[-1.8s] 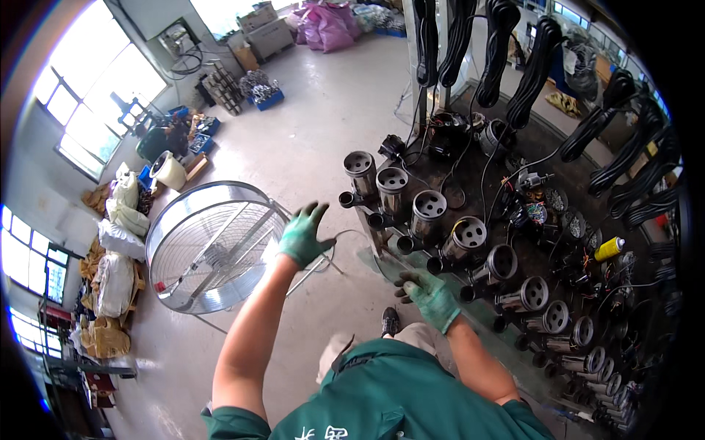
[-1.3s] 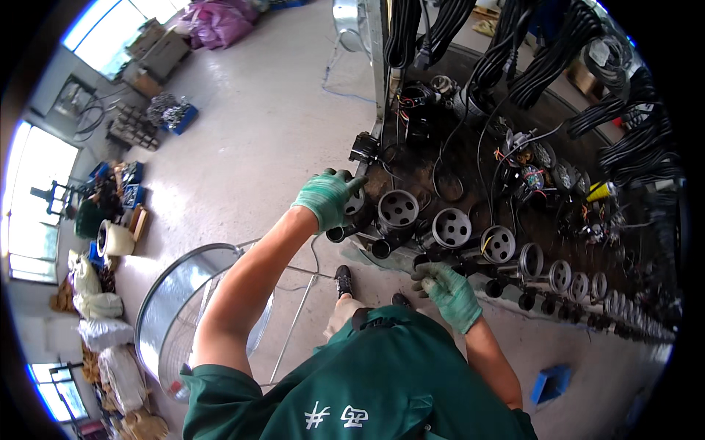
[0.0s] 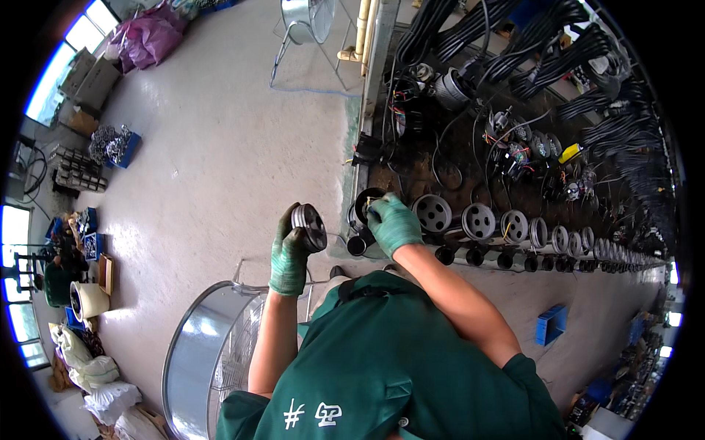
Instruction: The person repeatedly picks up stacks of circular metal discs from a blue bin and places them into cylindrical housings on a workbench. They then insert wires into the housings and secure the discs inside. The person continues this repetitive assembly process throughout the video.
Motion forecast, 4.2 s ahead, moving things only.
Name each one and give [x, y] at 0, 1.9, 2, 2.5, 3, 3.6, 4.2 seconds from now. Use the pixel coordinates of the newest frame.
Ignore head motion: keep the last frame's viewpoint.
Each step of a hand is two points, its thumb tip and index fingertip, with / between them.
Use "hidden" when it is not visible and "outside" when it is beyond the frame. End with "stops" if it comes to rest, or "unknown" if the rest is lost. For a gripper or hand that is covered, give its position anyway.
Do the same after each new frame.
round perforated metal end cap: [311, 228] [378, 208] [378, 209] [366, 206] hidden hidden [372, 214]
left hand: [297, 230]/[300, 205] [393, 240]/[374, 176] [390, 239]/[374, 178] [372, 214]/[373, 192] [338, 169]/[349, 163] [344, 188]/[355, 184] [363, 206]/[375, 196]
right hand: [370, 215]/[375, 208] [378, 225]/[390, 202] [384, 230]/[393, 202] [373, 217]/[384, 207] [362, 191]/[368, 180] [373, 219]/[381, 203] [381, 223]/[388, 209]

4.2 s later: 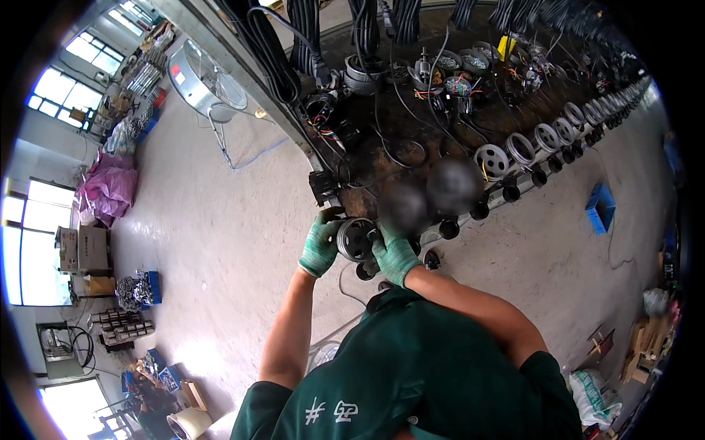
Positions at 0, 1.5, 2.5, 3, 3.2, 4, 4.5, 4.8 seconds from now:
round perforated metal end cap: [357, 239] [343, 232] [366, 233] [361, 239] [357, 232] stops
round perforated metal end cap: [402, 206] [402, 206] [402, 206] [402, 206] [402, 206] [346, 190] [354, 200] [374, 200]
left hand: [346, 236]/[350, 222] [329, 239]/[330, 220] [365, 262]/[366, 215] [359, 263]/[357, 217] [383, 251]/[377, 188] [364, 207]/[311, 169] [365, 224]/[337, 172] [386, 232]/[370, 164]
right hand: [372, 240]/[372, 223] [359, 238]/[360, 224] [396, 236]/[390, 220] [433, 234]/[426, 227] [432, 238]/[427, 228] [397, 235]/[395, 207] [379, 220]/[381, 211] [403, 226]/[391, 203]

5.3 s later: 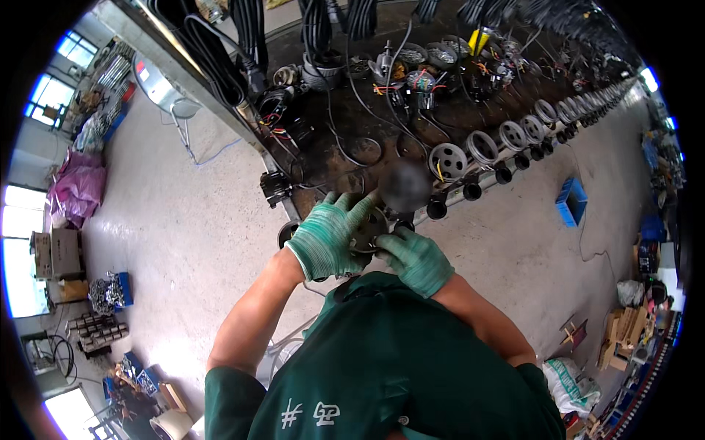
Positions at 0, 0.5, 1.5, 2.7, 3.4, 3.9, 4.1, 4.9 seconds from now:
round perforated metal end cap: [368, 229] [380, 224] [354, 219] [349, 212] [355, 216] [356, 215] stops
round perforated metal end cap: [404, 186] [404, 186] [404, 186] [404, 186] [404, 186] [404, 186] [401, 182] [368, 171]
left hand: [361, 257]/[372, 186] [334, 232]/[343, 213] [331, 220]/[340, 204] [340, 198]/[340, 188] [351, 234]/[370, 201] [396, 213]/[400, 158] [401, 200]/[400, 156] [375, 183]/[354, 143]
right hand: [384, 257]/[381, 239] [395, 250]/[395, 238] [368, 245]/[368, 232] [372, 233]/[365, 222] [409, 243]/[403, 225] [421, 217]/[421, 201] [424, 214]/[422, 199] [398, 186]/[402, 174]

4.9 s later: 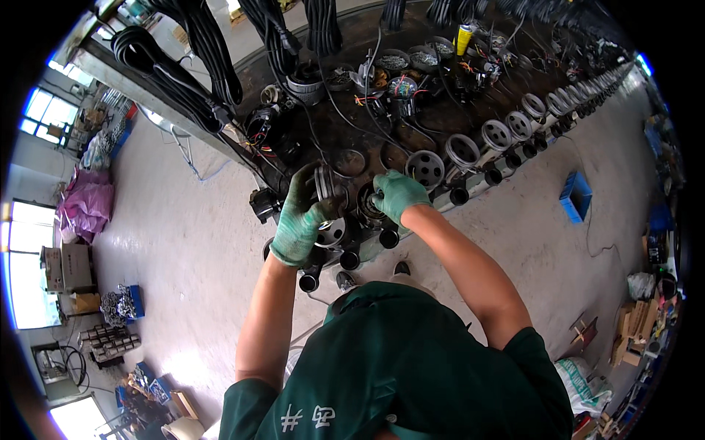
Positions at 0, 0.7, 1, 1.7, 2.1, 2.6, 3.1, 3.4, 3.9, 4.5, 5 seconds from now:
round perforated metal end cap: [328, 192] [356, 182] [358, 182] [366, 185] [358, 187] [366, 190] [363, 190] [365, 192] [387, 201] [397, 197] [394, 203]
left hand: [335, 203]/[320, 164] [346, 184]/[359, 156] [344, 183]/[358, 155] [359, 193]/[357, 163] [345, 178]/[352, 164] [348, 183]/[354, 164] [343, 187]/[350, 164] [345, 182]/[351, 166] [370, 182]/[372, 183] [376, 214]/[373, 171] [353, 218]/[393, 192]
right hand: [375, 199]/[380, 186] [386, 216]/[375, 203] [385, 217]/[377, 207] [374, 212]/[371, 206] [368, 218]/[366, 206] [369, 208]/[361, 204] [375, 211]/[362, 206] [374, 210]/[367, 200] [374, 202]/[372, 197] [378, 201]/[376, 195] [413, 208]/[411, 195]

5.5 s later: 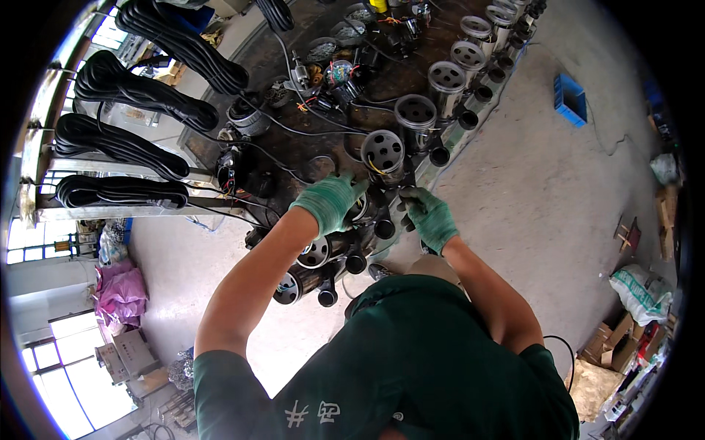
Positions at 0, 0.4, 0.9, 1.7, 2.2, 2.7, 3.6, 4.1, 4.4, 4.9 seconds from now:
round perforated metal end cap: [382, 152] [382, 152] [393, 153] [320, 167] [319, 175] [324, 167] [352, 158] [363, 158] [373, 155] [388, 153]
left hand: [343, 225]/[366, 183] [349, 228]/[370, 182] [404, 176]/[385, 128] [332, 170]/[288, 153] [325, 180]/[291, 158] [312, 171]/[315, 153] [353, 146]/[353, 150] [367, 151]/[358, 150] [377, 168]/[360, 142] [386, 188]/[388, 131]
right hand: [409, 203]/[401, 195] [424, 200]/[417, 190] [415, 184]/[408, 175] [411, 165]/[401, 165] [381, 177]/[380, 169] [378, 175]/[376, 166] [383, 175]/[373, 169] [381, 170]/[373, 163] [385, 170]/[382, 162] [401, 172]/[398, 156]

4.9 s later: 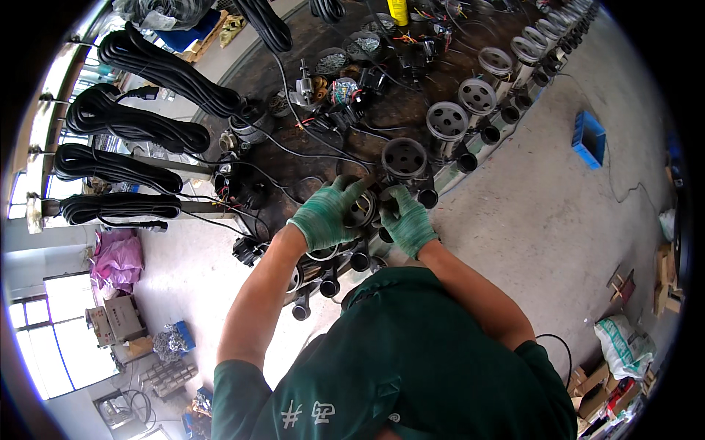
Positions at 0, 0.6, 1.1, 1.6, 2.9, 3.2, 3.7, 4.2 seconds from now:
round perforated metal end cap: [403, 157] [403, 157] [403, 157] [403, 157] [318, 180] [338, 193] [389, 221] [406, 199]
left hand: [358, 233]/[370, 176] [347, 210]/[384, 203] [359, 209]/[383, 205] [358, 222]/[389, 197] [292, 183]/[299, 162] [310, 199]/[320, 178] [377, 234]/[365, 220] [402, 206]/[382, 197]
right hand: [382, 212]/[380, 196] [420, 217]/[419, 205] [423, 214]/[420, 206] [434, 203]/[430, 198] [409, 170]/[398, 178] [397, 164]/[388, 172] [391, 163]/[380, 175] [388, 163]/[380, 171]

